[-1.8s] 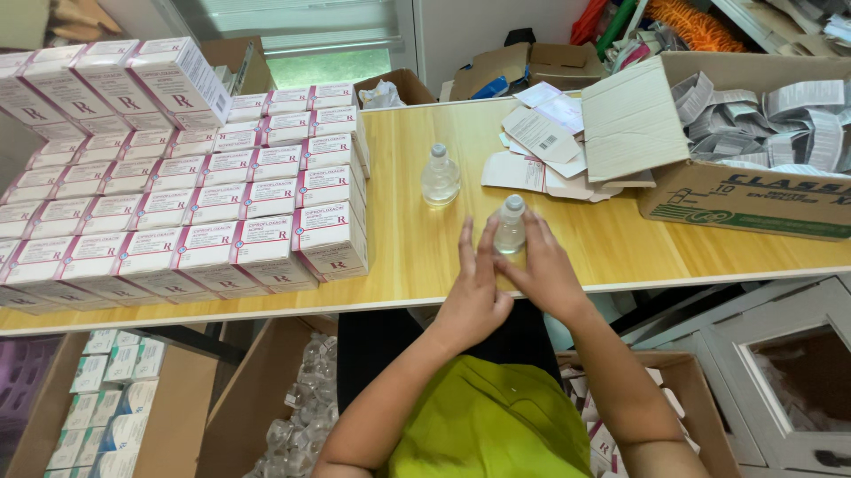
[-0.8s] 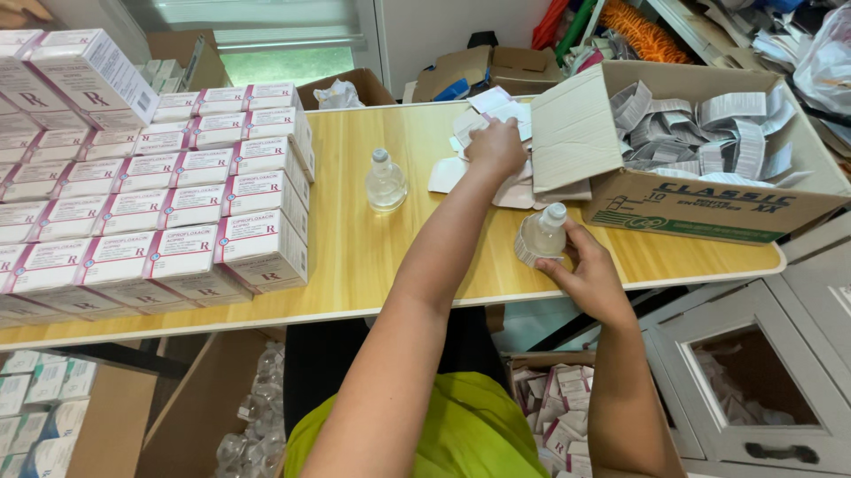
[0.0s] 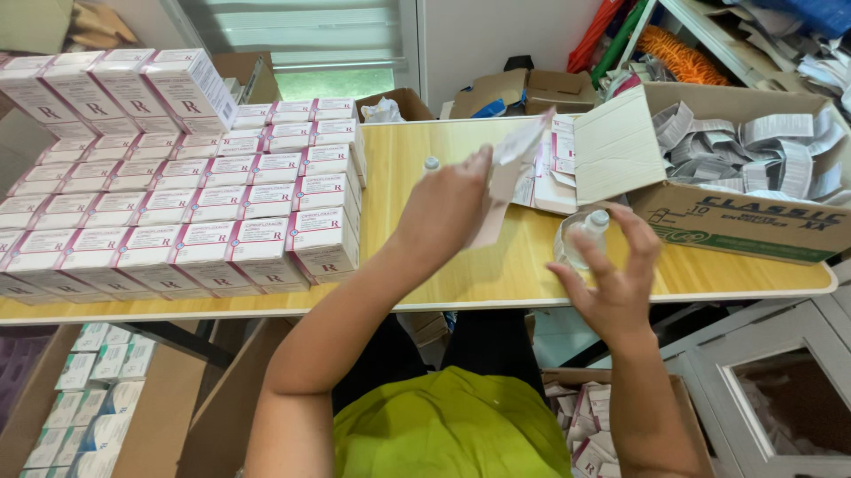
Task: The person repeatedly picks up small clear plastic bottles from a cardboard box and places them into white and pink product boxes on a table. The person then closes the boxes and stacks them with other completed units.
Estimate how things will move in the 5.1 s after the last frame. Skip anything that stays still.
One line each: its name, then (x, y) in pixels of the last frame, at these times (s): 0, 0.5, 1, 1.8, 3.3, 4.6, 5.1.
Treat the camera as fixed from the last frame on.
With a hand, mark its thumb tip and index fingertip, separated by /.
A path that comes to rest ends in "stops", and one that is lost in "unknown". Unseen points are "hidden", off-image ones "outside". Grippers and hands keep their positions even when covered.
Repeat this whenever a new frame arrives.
white and pink product box: (512, 170) (477, 258) (463, 289) (445, 294) (456, 292) (431, 273) (431, 275)
curled printed paper leaflet: (562, 243) (562, 243) (562, 243) (562, 243) (562, 243) (562, 243) (551, 260)
left hand: (488, 194)/(483, 152) (454, 286)/(458, 223) (453, 323)/(464, 283) (451, 318)/(447, 301) (462, 320)/(437, 261) (445, 303)/(413, 230) (443, 304)/(411, 232)
right hand: (547, 265)/(574, 230) (501, 277)/(498, 254) (500, 325)/(525, 281) (494, 291)/(491, 279) (477, 316)/(475, 253) (571, 265)/(641, 210) (570, 288)/(585, 206)

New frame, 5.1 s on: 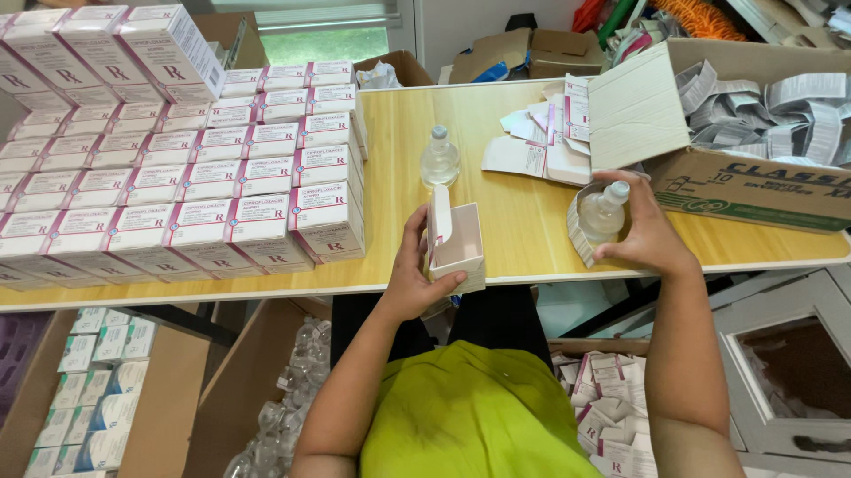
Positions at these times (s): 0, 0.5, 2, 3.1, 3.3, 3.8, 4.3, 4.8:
small clear plastic bottle: (602, 214) (599, 218) (581, 219) (544, 212) (512, 241) (515, 266) (509, 273) (507, 260)
white and pink product box: (456, 247) hidden (456, 246) (491, 248) (483, 246) (488, 260) (493, 260) (496, 261)
curled printed paper leaflet: (578, 228) (569, 229) (561, 230) (510, 210) (488, 228) (495, 240) hidden hidden
right hand: (590, 257)/(605, 174) (582, 251)/(594, 184) (572, 242)/(596, 202) (538, 242)/(561, 190) (524, 268)/(522, 215) (517, 297)/(508, 241) (522, 288)/(502, 248) (522, 278)/(501, 248)

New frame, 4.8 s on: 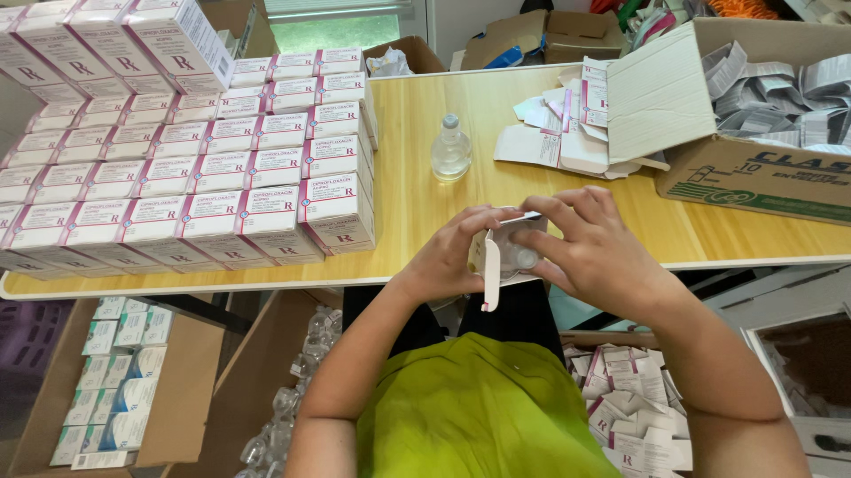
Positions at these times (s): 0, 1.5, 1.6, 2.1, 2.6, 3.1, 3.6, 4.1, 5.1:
small clear plastic bottle: (521, 250) hidden hidden hidden hidden (514, 235) (509, 215) (519, 170) hidden
white and pink product box: (509, 250) (503, 257) (503, 256) (507, 255) (510, 236) (512, 231) (507, 223) (515, 181) (525, 200)
left hand: (507, 279)/(501, 221) (512, 288)/(508, 218) (512, 286)/(504, 218) (508, 288)/(506, 221) (517, 276)/(512, 199) (512, 270)/(509, 197) (506, 247)/(504, 163) (510, 223)/(466, 172) (509, 218)/(505, 181)
right hand: (537, 268)/(515, 236) (525, 279)/(526, 255) (531, 278)/(529, 260) (541, 287)/(510, 282) (535, 261)/(514, 244) (569, 235)/(540, 214) (548, 224)/(523, 197) (570, 178)/(568, 181) (543, 150)/(536, 136)

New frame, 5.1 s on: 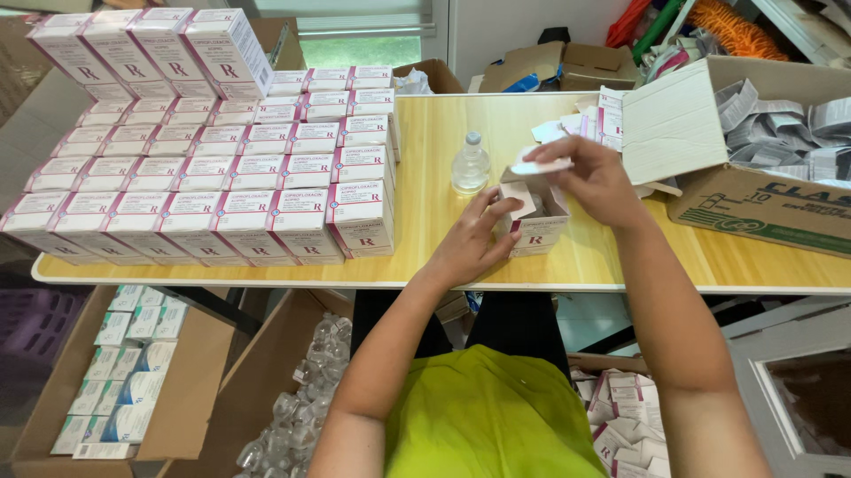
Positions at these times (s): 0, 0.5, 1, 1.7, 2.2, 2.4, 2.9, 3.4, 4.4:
white and pink product box: (535, 219) (530, 220) (528, 207) (314, 31) (297, 36) (277, 44) stops
white and pink product box: hidden hidden hidden hidden hidden hidden (579, 134) (597, 160) (534, 212)
flattened white and pink product box: hidden hidden hidden hidden hidden hidden hidden (646, 186) (657, 222)
left hand: (516, 237)/(514, 201) (515, 238)/(500, 199) (522, 242)/(515, 203) (323, 193)/(307, 172) (322, 198)/(308, 175) (319, 205)/(304, 180) (502, 218)/(494, 187) (547, 238)/(542, 205) (548, 263)/(464, 157)
right hand: (551, 174)/(544, 161) (542, 217)/(540, 213) (533, 238)/(543, 209) (355, 49)/outside (330, 52)/outside (363, 48)/outside (560, 182)/(553, 137) (597, 213)/(600, 209) (592, 246)/(593, 194)

